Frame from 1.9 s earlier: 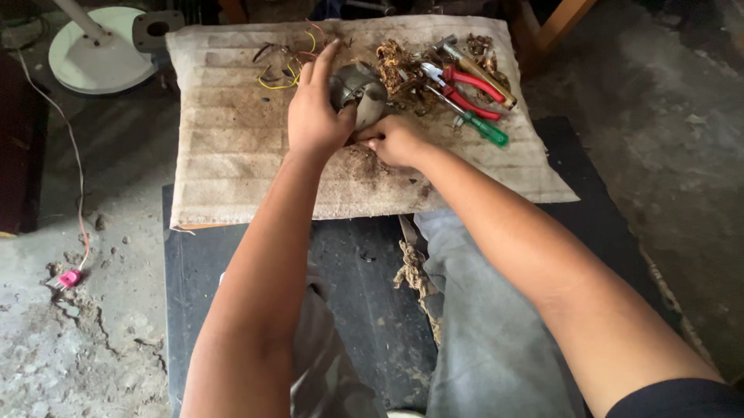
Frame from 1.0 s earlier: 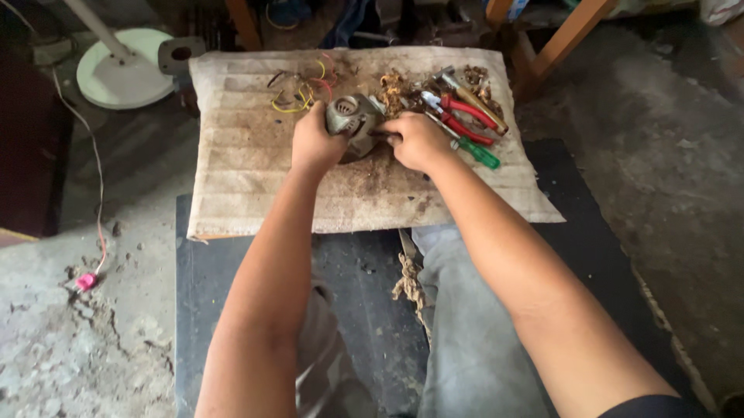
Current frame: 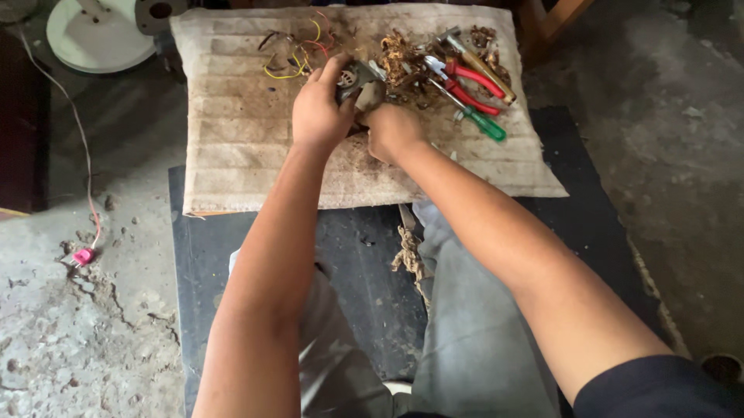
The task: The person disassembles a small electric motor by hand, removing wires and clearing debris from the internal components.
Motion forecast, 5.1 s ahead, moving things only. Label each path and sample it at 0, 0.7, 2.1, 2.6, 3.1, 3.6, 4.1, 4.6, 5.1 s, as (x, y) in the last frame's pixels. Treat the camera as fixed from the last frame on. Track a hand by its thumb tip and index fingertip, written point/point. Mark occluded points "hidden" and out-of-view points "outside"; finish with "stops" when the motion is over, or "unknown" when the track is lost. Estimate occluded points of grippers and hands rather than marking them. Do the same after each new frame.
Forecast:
right hand: (377, 135)/(365, 129) (370, 136)/(358, 117) (376, 129)/(380, 127) (381, 131)/(380, 131) (385, 129)/(381, 126) (385, 130)/(384, 134) (381, 133)/(373, 128) (374, 144)/(365, 123) (379, 141)/(377, 124)

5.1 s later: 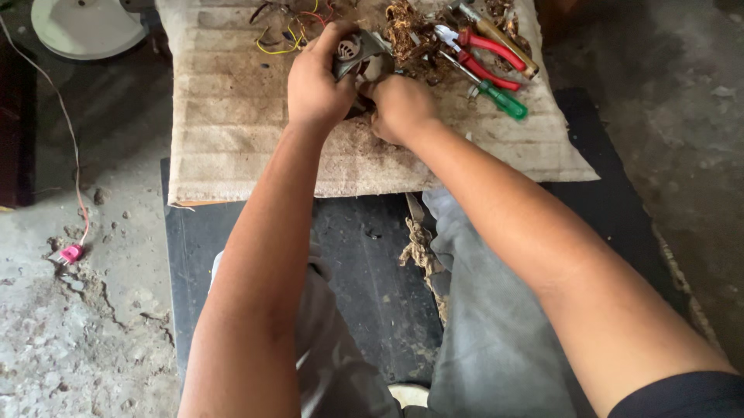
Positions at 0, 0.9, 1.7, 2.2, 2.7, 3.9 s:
right hand: (382, 124)/(380, 106) (385, 115)/(383, 113) (385, 112)/(382, 105) (379, 121)/(366, 109) (389, 117)/(375, 104) (380, 107)/(381, 100)

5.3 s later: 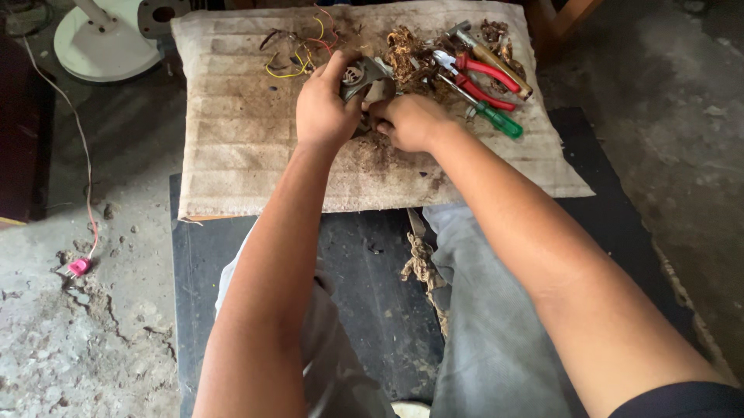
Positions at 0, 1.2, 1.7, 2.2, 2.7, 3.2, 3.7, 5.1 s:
right hand: (383, 127)/(368, 117) (375, 140)/(368, 126) (368, 117)/(366, 107) (392, 130)/(372, 117) (380, 132)/(365, 124) (380, 128)/(371, 101) (392, 128)/(371, 104) (385, 118)/(372, 108)

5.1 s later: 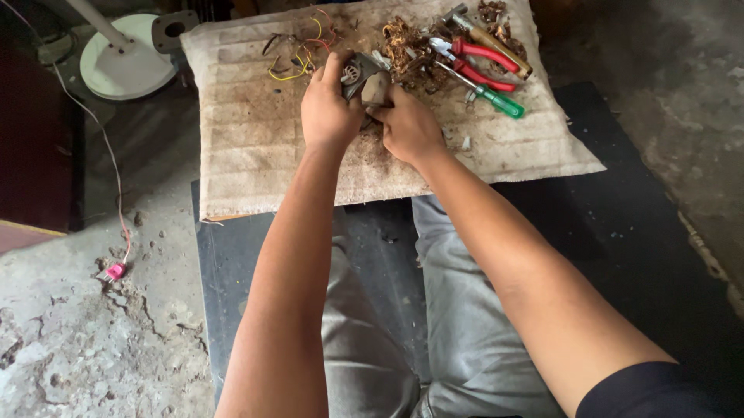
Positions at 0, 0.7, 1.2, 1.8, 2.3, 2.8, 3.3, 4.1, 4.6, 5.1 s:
left hand: (352, 98)/(350, 56) (350, 98)/(349, 58) (354, 97)/(350, 57) (377, 90)/(347, 61) (385, 83)/(347, 70) (376, 101)/(367, 49) (365, 91)/(362, 49) stops
right hand: (380, 116)/(367, 107) (391, 124)/(365, 112) (389, 121)/(366, 115) (385, 117)/(380, 99) (380, 117)/(369, 111) (384, 121)/(376, 115) (386, 122)/(371, 110) (360, 131)/(352, 129) (368, 138)/(363, 142) (364, 136)/(348, 123)

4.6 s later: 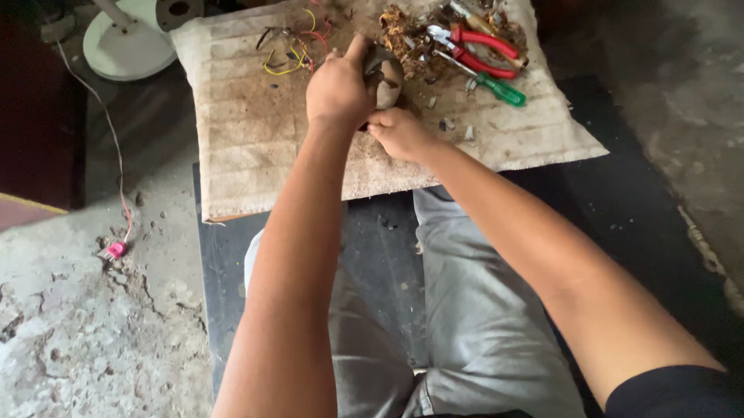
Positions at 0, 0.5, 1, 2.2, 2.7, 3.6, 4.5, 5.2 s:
right hand: (373, 130)/(368, 134) (369, 128)/(353, 114) (415, 122)/(392, 116) (376, 126)/(362, 124) (404, 131)/(383, 119) (389, 136)/(369, 125) (379, 121)/(375, 113) (373, 125)/(387, 126)

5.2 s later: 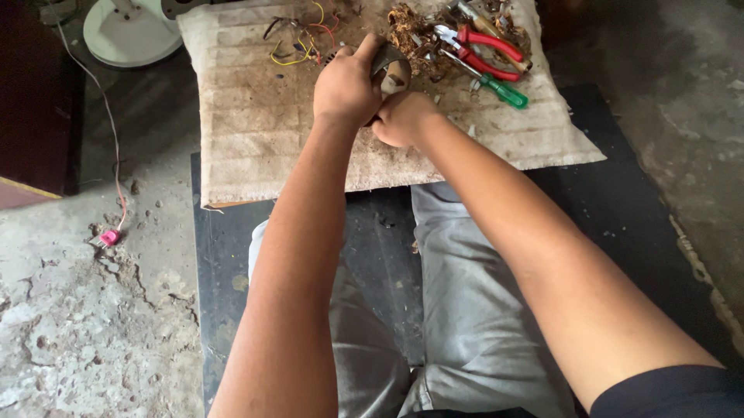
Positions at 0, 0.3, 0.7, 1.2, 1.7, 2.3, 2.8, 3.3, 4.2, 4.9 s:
left hand: (373, 81)/(378, 42) (376, 81)/(381, 42) (373, 83)/(384, 43) (365, 80)/(386, 43) (366, 88)/(386, 45) (367, 84)/(385, 44) (373, 101)/(390, 45) (389, 141)/(404, 114) (393, 127)/(388, 87) (388, 115)/(389, 115)
right hand: (378, 121)/(392, 123) (394, 118)/(383, 111) (394, 114)/(380, 104) (383, 121)/(367, 118) (388, 113)/(373, 108) (402, 110)/(395, 111) (396, 105)/(421, 51) (398, 95)/(408, 56) (398, 98)/(409, 55) (403, 98)/(411, 59)

